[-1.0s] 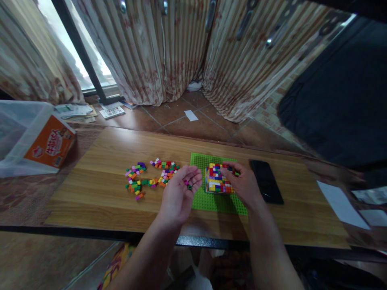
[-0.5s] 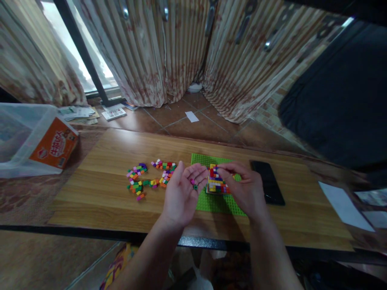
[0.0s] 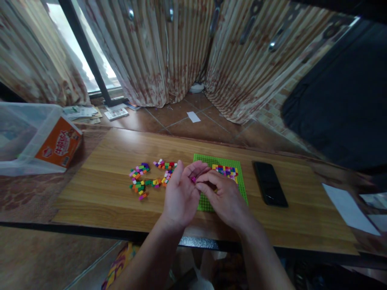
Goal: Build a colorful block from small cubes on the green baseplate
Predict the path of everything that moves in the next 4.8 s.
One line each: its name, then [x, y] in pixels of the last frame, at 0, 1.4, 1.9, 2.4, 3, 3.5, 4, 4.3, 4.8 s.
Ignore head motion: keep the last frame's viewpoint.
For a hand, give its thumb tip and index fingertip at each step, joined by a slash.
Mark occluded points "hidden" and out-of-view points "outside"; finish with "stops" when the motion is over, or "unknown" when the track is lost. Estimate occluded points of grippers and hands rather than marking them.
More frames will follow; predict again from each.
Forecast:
small green cube: [197, 184] [222, 178] [223, 177] hidden hidden hidden hidden hidden hidden
left hand: [180, 161]/[200, 163] [185, 164]/[195, 168] stops
right hand: [200, 184]/[196, 187] [222, 178]/[221, 174] [225, 178]/[222, 176] [227, 176]/[224, 176] [226, 178]/[221, 175] [223, 177]/[222, 175] [226, 176]/[222, 178] [224, 176]/[221, 178] [229, 171]/[229, 171]

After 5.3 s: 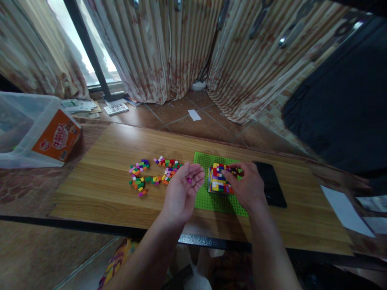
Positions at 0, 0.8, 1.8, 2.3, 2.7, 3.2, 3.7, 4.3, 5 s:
small magenta cube: [189, 180] [204, 180] [225, 173] [229, 174] [227, 174] hidden hidden hidden hidden
left hand: [189, 163]/[198, 167] [191, 157]/[214, 162] [190, 162]/[200, 165] [191, 164]/[199, 166] [191, 163]/[199, 166] [173, 160]/[182, 163] [128, 163]/[133, 158] [154, 170]/[158, 167] [154, 168]/[158, 171]
right hand: [224, 168]/[229, 168] [206, 182]/[203, 183] [229, 176]/[224, 175] [231, 173]/[228, 174] [227, 172]/[228, 177] [230, 172]/[230, 176] [153, 187]/[166, 157] [156, 174]/[152, 169] [158, 171]/[157, 171]

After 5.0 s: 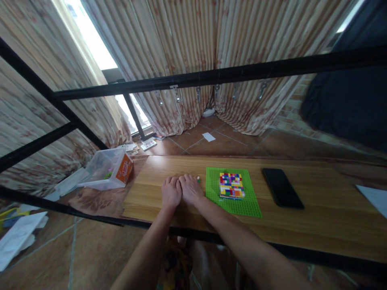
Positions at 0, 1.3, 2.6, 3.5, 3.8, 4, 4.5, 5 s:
pile of loose colorful cubes: hidden hidden hidden hidden hidden [173, 195] [144, 197] [144, 197]
handful of colorful cubes: hidden hidden hidden [186, 188] [188, 185] [194, 179] [186, 189] [172, 200]
left hand: [178, 181]/[182, 184] [177, 183]/[182, 184] [179, 184]/[181, 183] [177, 183]/[180, 184] [175, 181]/[180, 185] [171, 180]/[177, 184] [165, 182]/[173, 176] [172, 188]/[172, 185]
right hand: [181, 183]/[181, 184] [182, 186]/[181, 185] [183, 188]/[186, 191] [183, 188]/[185, 191] [182, 183]/[187, 191] [186, 174]/[191, 184] [184, 166]/[188, 181] [171, 178]/[166, 192]

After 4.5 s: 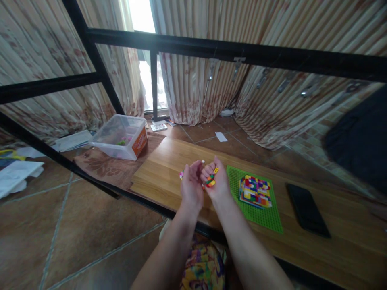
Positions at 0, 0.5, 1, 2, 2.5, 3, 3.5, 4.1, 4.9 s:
handful of colorful cubes: [210, 180] [195, 187] [187, 192] [179, 194] [180, 194] [184, 195] [190, 191] [203, 186] [222, 197]
left hand: [186, 166]/[197, 163] [191, 175]/[194, 171] [182, 180]/[183, 177] [175, 182]/[178, 181] [177, 182]/[179, 180] [180, 182]/[183, 181] [187, 179]/[190, 177] [199, 172]/[204, 170] [217, 183]/[220, 179]
right hand: [214, 155]/[214, 172] [204, 163]/[192, 176] [228, 162]/[224, 165] [197, 177]/[198, 180] [197, 178]/[200, 183] [199, 174]/[201, 181] [211, 163]/[210, 173] [213, 162]/[210, 175] [279, 169]/[263, 177]

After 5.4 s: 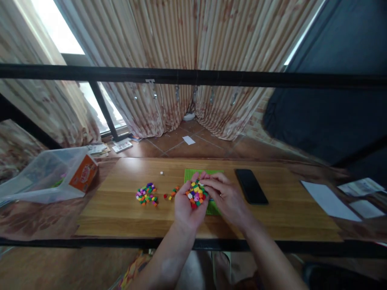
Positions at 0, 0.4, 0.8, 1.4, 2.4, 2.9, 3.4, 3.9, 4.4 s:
handful of colorful cubes: [197, 193] [200, 194] [199, 193] [182, 187] [182, 188] [183, 188] [190, 189] stops
left hand: [192, 181]/[197, 173] [196, 182]/[200, 173] [196, 181]/[199, 173] [177, 177]/[180, 170] [177, 176]/[181, 171] [178, 177]/[182, 172] [184, 177]/[189, 172] [189, 179]/[194, 173] [188, 179]/[193, 171]
right hand: [206, 187]/[197, 184] [207, 187]/[204, 186] [209, 183]/[207, 185] [217, 182]/[213, 180] [215, 177]/[217, 177] [208, 177]/[213, 175] [203, 187]/[200, 186] [199, 193]/[193, 187] [199, 192]/[195, 191]

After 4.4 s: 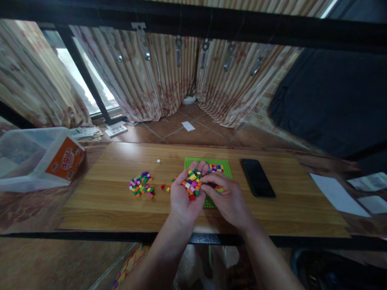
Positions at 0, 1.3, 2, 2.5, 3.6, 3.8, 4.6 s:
handful of colorful cubes: [193, 184] [185, 181] [188, 181] [193, 185] [189, 182] [187, 182] [185, 182]
left hand: [190, 169]/[195, 161] [180, 168]/[184, 161] [184, 168]/[188, 162] [191, 171]/[198, 164] [185, 171]/[189, 165] [183, 170]/[187, 165] [181, 170]/[184, 165]
right hand: [202, 186]/[198, 184] [214, 172]/[216, 169] [213, 173]/[211, 172] [199, 191]/[194, 189] [222, 171]/[216, 166] [224, 169]/[221, 168] [222, 168]/[225, 168]

